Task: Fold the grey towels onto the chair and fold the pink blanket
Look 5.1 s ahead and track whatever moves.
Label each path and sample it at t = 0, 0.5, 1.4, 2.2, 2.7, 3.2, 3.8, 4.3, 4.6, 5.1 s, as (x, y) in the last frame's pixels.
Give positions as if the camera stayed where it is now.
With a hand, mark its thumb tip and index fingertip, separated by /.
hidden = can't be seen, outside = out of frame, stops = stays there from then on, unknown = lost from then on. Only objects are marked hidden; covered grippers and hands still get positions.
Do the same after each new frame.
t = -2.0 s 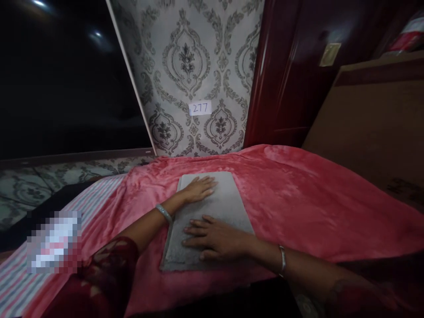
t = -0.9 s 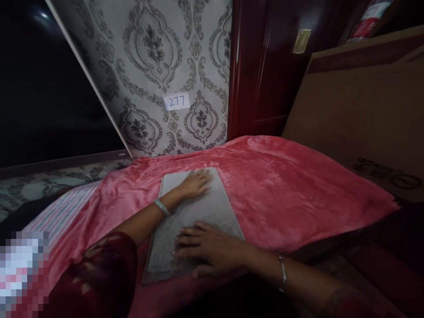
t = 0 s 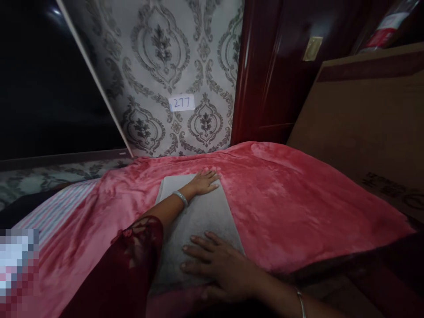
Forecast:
left hand: (218, 186)/(220, 176) (186, 202)/(192, 189) (176, 196)/(179, 184) (166, 275)/(175, 263) (165, 292)/(173, 278) (163, 294)/(171, 278) (213, 291)/(222, 261) (219, 295)/(227, 262) (213, 297)/(224, 264) (174, 290)/(177, 260)
right hand: (200, 302)/(180, 269) (168, 285)/(152, 262) (164, 297)/(145, 272) (187, 251)/(172, 241) (166, 217)/(159, 206) unknown

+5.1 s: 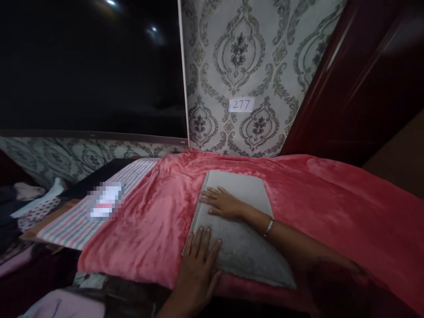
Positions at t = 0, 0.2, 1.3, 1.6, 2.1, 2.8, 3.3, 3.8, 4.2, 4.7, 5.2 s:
folded grey towel: (235, 219) (235, 219) (235, 219) (235, 219) (237, 215) (237, 217) (235, 221) (237, 222) (244, 214) (251, 188) (238, 211)
left hand: (212, 264)/(220, 241) (215, 267)/(220, 243) (199, 207)/(196, 197) (205, 202)/(201, 201) (213, 213)/(207, 202) (211, 222)/(210, 209) (208, 232)/(204, 215) (205, 235)/(202, 222) (215, 214)/(214, 205) (216, 143)/(214, 136) (191, 224)/(198, 228)
right hand: (206, 213)/(198, 200) (207, 190)/(204, 181) (260, 184)/(258, 181) (265, 198)/(262, 200) (264, 213)/(261, 204) (264, 209)/(266, 196) (217, 190)/(202, 184) (210, 178)/(209, 182) (258, 155)/(251, 155) (307, 147)/(303, 142) (284, 247)/(276, 244)

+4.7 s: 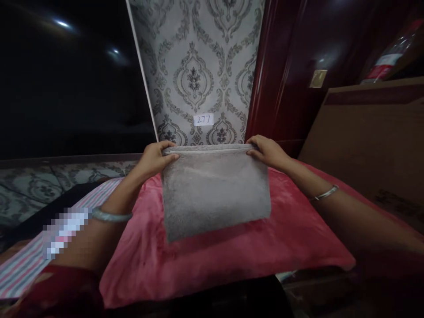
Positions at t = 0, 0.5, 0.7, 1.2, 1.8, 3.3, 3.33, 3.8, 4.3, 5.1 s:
folded grey towel: (216, 188) (211, 212) stops
left hand: (180, 155)/(178, 150) (170, 233)/(177, 236) (171, 240)/(179, 239) (184, 247)/(195, 232) (208, 226)/(207, 206) (191, 195)/(191, 190) (187, 193)/(189, 189) (180, 189)/(183, 184) (186, 194)/(189, 189) (191, 220)/(192, 207)
right hand: (248, 150)/(246, 147) (248, 231)/(243, 231) (249, 236)/(242, 234) (257, 241)/(248, 238) (226, 231)/(226, 210) (229, 194)/(233, 187) (227, 193)/(231, 186) (183, 205)/(184, 194) (242, 206)/(245, 195) (229, 224)/(231, 209)

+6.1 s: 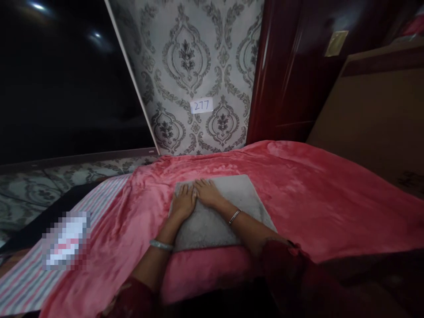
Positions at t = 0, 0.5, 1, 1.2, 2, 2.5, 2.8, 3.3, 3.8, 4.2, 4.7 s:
folded grey towel: (216, 210) (216, 210) (216, 210) (216, 210) (216, 210) (216, 209) (221, 203) (233, 223) (233, 223) (236, 207) (229, 218)
left hand: (193, 193)/(191, 185) (195, 195)/(191, 187) (195, 195)/(192, 186) (195, 195)/(192, 186) (178, 199)/(170, 192) (181, 198)/(172, 187) (178, 197)/(165, 185) (184, 209)/(184, 203) (208, 188)/(202, 193) (203, 181)/(199, 184) (200, 203)/(197, 206)
right hand: (195, 191)/(192, 183) (235, 183)/(237, 176) (217, 219)/(216, 201) (239, 217)/(240, 201) (254, 198)/(256, 187) (252, 197)/(245, 189) (255, 171)/(247, 165) (268, 179)/(267, 184) (270, 203)/(265, 199) (264, 182)/(262, 173) (252, 199)/(252, 193)

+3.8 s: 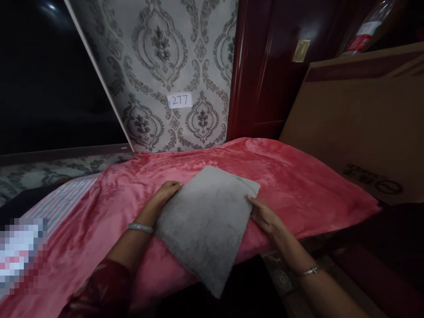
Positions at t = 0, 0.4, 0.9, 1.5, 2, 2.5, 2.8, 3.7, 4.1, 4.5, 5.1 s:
folded grey towel: (207, 219) (209, 203) (207, 213) (207, 215) (203, 212) (201, 208) (198, 210) (333, 206) hidden outside hidden
left hand: (186, 186)/(180, 192) (178, 180)/(175, 182) (176, 202)/(174, 206) (175, 207)/(177, 197) (174, 207)/(178, 190) (175, 198)/(172, 185) (175, 197)/(169, 184) (275, 165)/(270, 146) outside outside outside
right hand: (244, 197)/(240, 194) (237, 178)/(237, 169) (229, 195)/(230, 189) (228, 197)/(230, 188) (225, 199)/(230, 180) (225, 198)/(229, 180) (225, 195)/(228, 179) outside unknown

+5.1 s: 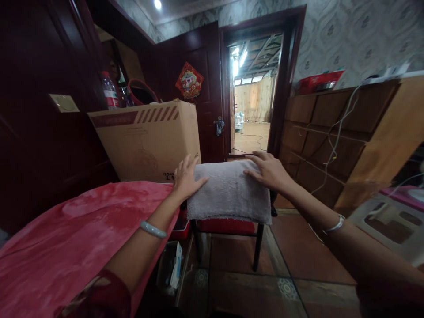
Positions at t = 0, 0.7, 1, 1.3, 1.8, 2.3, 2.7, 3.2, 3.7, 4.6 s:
folded grey towel: (229, 187) (222, 194) (222, 194) (222, 194) hidden hidden hidden hidden hidden hidden
left hand: (207, 177)/(200, 157) (211, 197)/(209, 167) (137, 277)/(143, 238) outside unknown
right hand: (244, 170)/(244, 157) (235, 190)/(230, 166) (237, 193)/(232, 170) (181, 239)/(167, 221) outside outside outside outside outside outside

